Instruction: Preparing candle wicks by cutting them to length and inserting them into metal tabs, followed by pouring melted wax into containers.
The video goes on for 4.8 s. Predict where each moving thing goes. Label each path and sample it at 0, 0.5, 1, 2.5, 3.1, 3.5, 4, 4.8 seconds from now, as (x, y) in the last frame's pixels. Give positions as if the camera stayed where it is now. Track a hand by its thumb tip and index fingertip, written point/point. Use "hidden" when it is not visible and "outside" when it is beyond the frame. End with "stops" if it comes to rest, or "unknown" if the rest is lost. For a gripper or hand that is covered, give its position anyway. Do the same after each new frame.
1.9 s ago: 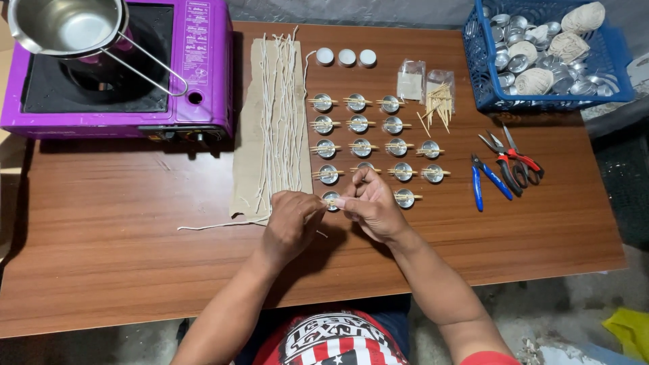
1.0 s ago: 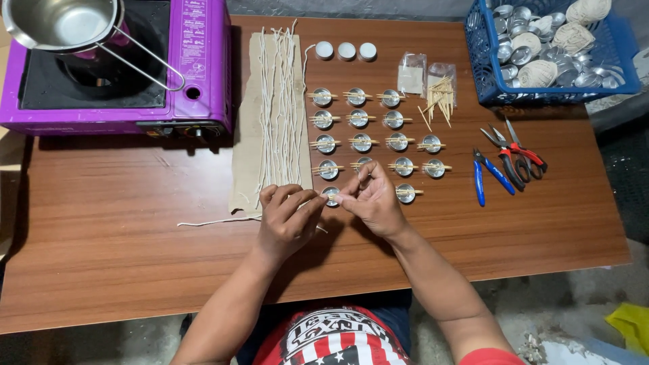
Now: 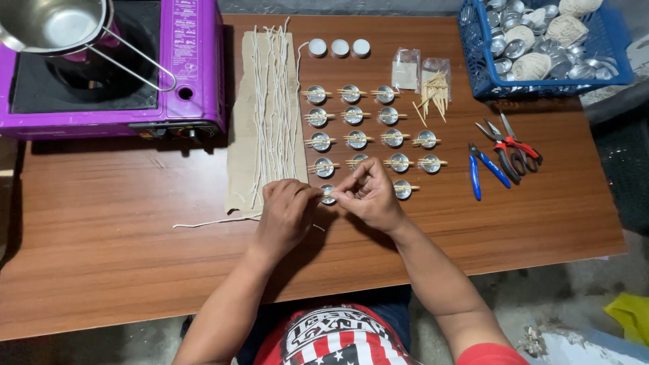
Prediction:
red and black needle-nose pliers: (506, 144) (506, 144) (506, 144) (506, 144) (505, 148) (518, 145) (434, 187) (343, 204)
toothpick wick holder: (326, 195) (308, 185) (308, 185) (309, 186) (309, 177) (308, 178) (304, 178) (300, 177)
left hand: (318, 196)/(320, 193) (307, 191)/(305, 186) (305, 187)/(304, 185) (309, 189)/(307, 187) (305, 188)/(301, 183) (305, 187)/(299, 180) (307, 190)/(300, 181) (300, 188)/(292, 174)
right hand: (334, 194)/(357, 174) (484, 150)/(487, 144) (518, 157)/(526, 148) (546, 109)/(544, 104) (494, 156)/(511, 155) (524, 144)/(527, 148) (443, 203)/(440, 202) (342, 230)/(348, 216)

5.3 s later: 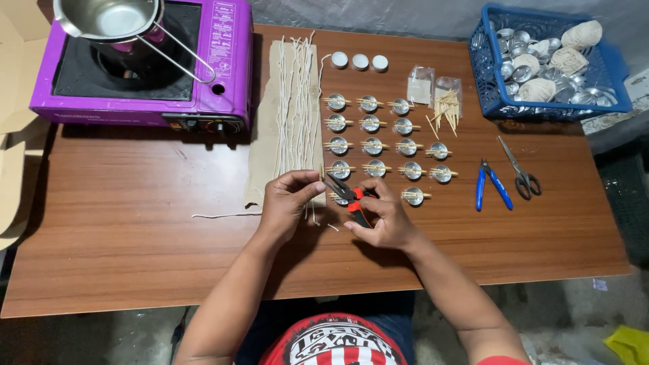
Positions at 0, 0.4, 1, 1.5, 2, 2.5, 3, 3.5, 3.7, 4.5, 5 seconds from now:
red and black needle-nose pliers: (355, 201) (350, 203) (347, 205) (348, 207) (348, 207) (350, 205) (351, 204) (363, 205) (364, 208) (365, 215) (365, 215)
toothpick wick holder: (322, 175) (320, 178) (321, 179) (321, 179) (322, 179) (322, 181) (323, 180) (325, 178) (334, 189) (338, 204) (339, 205)
left hand: (326, 186)/(318, 174) (327, 188)/(317, 176) (327, 188)/(318, 176) (327, 190)/(317, 178) (331, 192)/(322, 180) (329, 183)/(328, 182) (324, 184)/(326, 182) (321, 186)/(319, 178) (326, 193)/(319, 182) (331, 207)/(321, 194) (331, 208)/(322, 195)
right hand: (348, 224)/(354, 213) (344, 225)/(349, 216) (339, 226)/(345, 219) (339, 229)/(347, 223) (337, 227)/(348, 221) (337, 223)/(349, 215) (340, 220)/(351, 213) (355, 233)/(358, 218) (359, 234)/(364, 222) (362, 238)/(367, 226) (362, 236)/(370, 226)

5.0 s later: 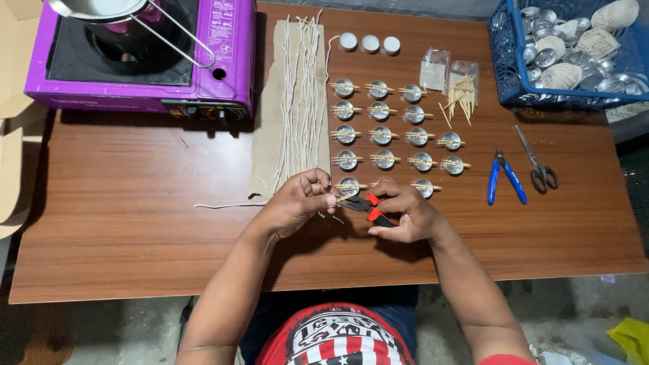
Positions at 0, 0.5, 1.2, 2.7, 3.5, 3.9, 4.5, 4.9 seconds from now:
red and black needle-nose pliers: (372, 208) (373, 210) (370, 197) (369, 196) (375, 197) (379, 192) (370, 189) (372, 194)
toothpick wick holder: (345, 197) (342, 201) (344, 178) (340, 175) (347, 179) (345, 178) (335, 172) (339, 177)
left hand: (337, 200)/(327, 186) (337, 201)/(326, 189) (338, 183)/(339, 182) (340, 188)/(339, 182) (344, 193)/(343, 188) (344, 192)/(341, 186) (333, 183)/(333, 177) (335, 187)/(334, 180)
right hand: (368, 230)/(376, 219) (370, 238)/(375, 224) (365, 220)/(370, 210) (365, 221)/(369, 212) (372, 221)/(380, 214) (379, 217)/(390, 211) (372, 218)/(380, 209) (372, 224)/(377, 213)

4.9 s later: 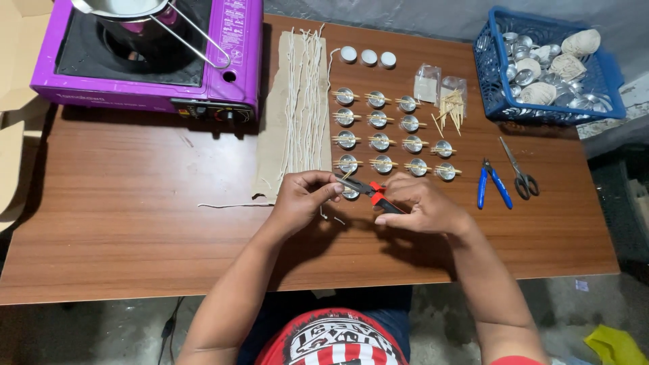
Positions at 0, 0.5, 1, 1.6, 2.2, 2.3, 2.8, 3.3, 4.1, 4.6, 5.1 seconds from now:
red and black needle-nose pliers: (376, 194) (375, 196) (373, 196) (375, 209) (374, 218) (374, 219) (376, 222) (379, 222) (384, 218) (383, 229) (384, 236)
toothpick wick holder: (345, 177) (346, 179) (344, 176) (348, 208) (347, 214) (347, 217) (349, 222) (348, 218) (351, 201) (350, 203) (357, 206)
left hand: (340, 187)/(339, 180) (340, 188)/(340, 183) (339, 186)/(339, 181) (341, 219)/(343, 215) (338, 225)/(342, 221) (338, 229)/(342, 223) (340, 233)/(343, 227) (338, 228)/(342, 222) (348, 209)/(347, 205) (341, 210)/(344, 210) (345, 213)/(349, 215)
right hand: (377, 222)/(381, 212) (376, 224)/(381, 216) (373, 218)/(378, 215) (378, 232)/(381, 225) (375, 249)/(376, 232) (374, 247)/(374, 234) (379, 250)/(379, 236) (380, 253)/(382, 238) (376, 245)/(382, 242) (369, 256)/(373, 251) (369, 262)/(374, 260)

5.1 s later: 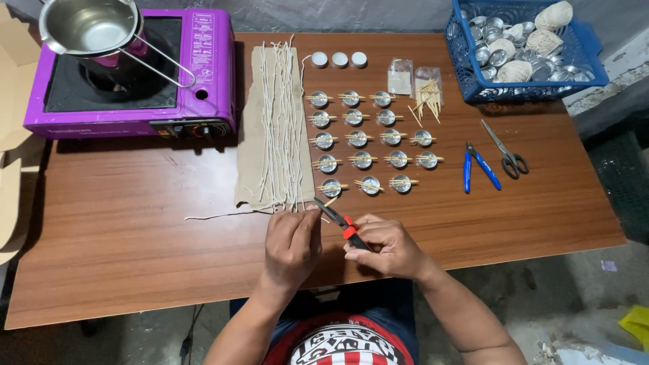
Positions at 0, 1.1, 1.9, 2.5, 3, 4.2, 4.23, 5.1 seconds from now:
red and black needle-nose pliers: (349, 228) (385, 208) (490, 157) stops
toothpick wick holder: (327, 204) (323, 202) (321, 196) (347, 209) (334, 209) (332, 199) (332, 199) (334, 206)
short piece of white wick: (326, 220) (326, 220) (326, 220) (326, 222) (327, 224) (321, 200) (321, 201) (327, 205)
left hand: (316, 211)/(319, 213) (324, 209)/(321, 206) (324, 205)/(320, 199) (345, 222)/(343, 214) (329, 214)/(331, 209) (316, 198)/(318, 193) (316, 199)/(317, 193) (324, 208)/(305, 210)
right hand: (345, 257)/(351, 255) (378, 230)/(384, 236) (482, 166)/(493, 174) (352, 202)/(353, 180) (341, 206)/(339, 196) (345, 198)/(345, 182) (345, 198)/(345, 183) (345, 204)/(350, 186)

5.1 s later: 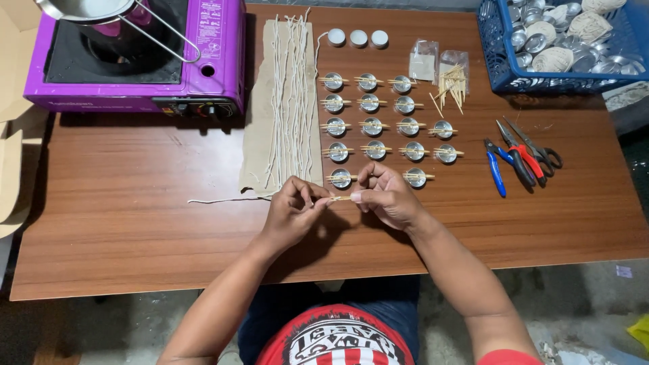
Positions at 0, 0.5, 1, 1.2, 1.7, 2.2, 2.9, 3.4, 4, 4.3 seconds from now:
toothpick wick holder: (342, 199) (339, 208) (337, 210) (337, 211) (334, 201) (336, 199) (338, 199) (300, 165) (294, 161) (284, 153)
short piece of white wick: (334, 198) (334, 207) (334, 209) (334, 210) (336, 201) (334, 200) (334, 200) (300, 166) (292, 161) (282, 153)
left hand: (331, 200)/(311, 201) (333, 209)/(307, 199) (334, 209)/(307, 200) (335, 210)/(308, 200) (331, 202)/(321, 193) (327, 205)/(326, 195) (322, 205)/(319, 198) (292, 172)/(282, 166) (284, 167)/(277, 167) (276, 161)/(270, 161)
right hand: (354, 197)/(360, 178) (350, 204)/(360, 179) (348, 206)/(361, 181) (346, 208)/(361, 183) (349, 202)/(367, 179) (350, 200)/(361, 188) (351, 203)/(363, 177) (481, 149)/(499, 128) (537, 49)/(547, 32) (520, 48)/(513, 26)

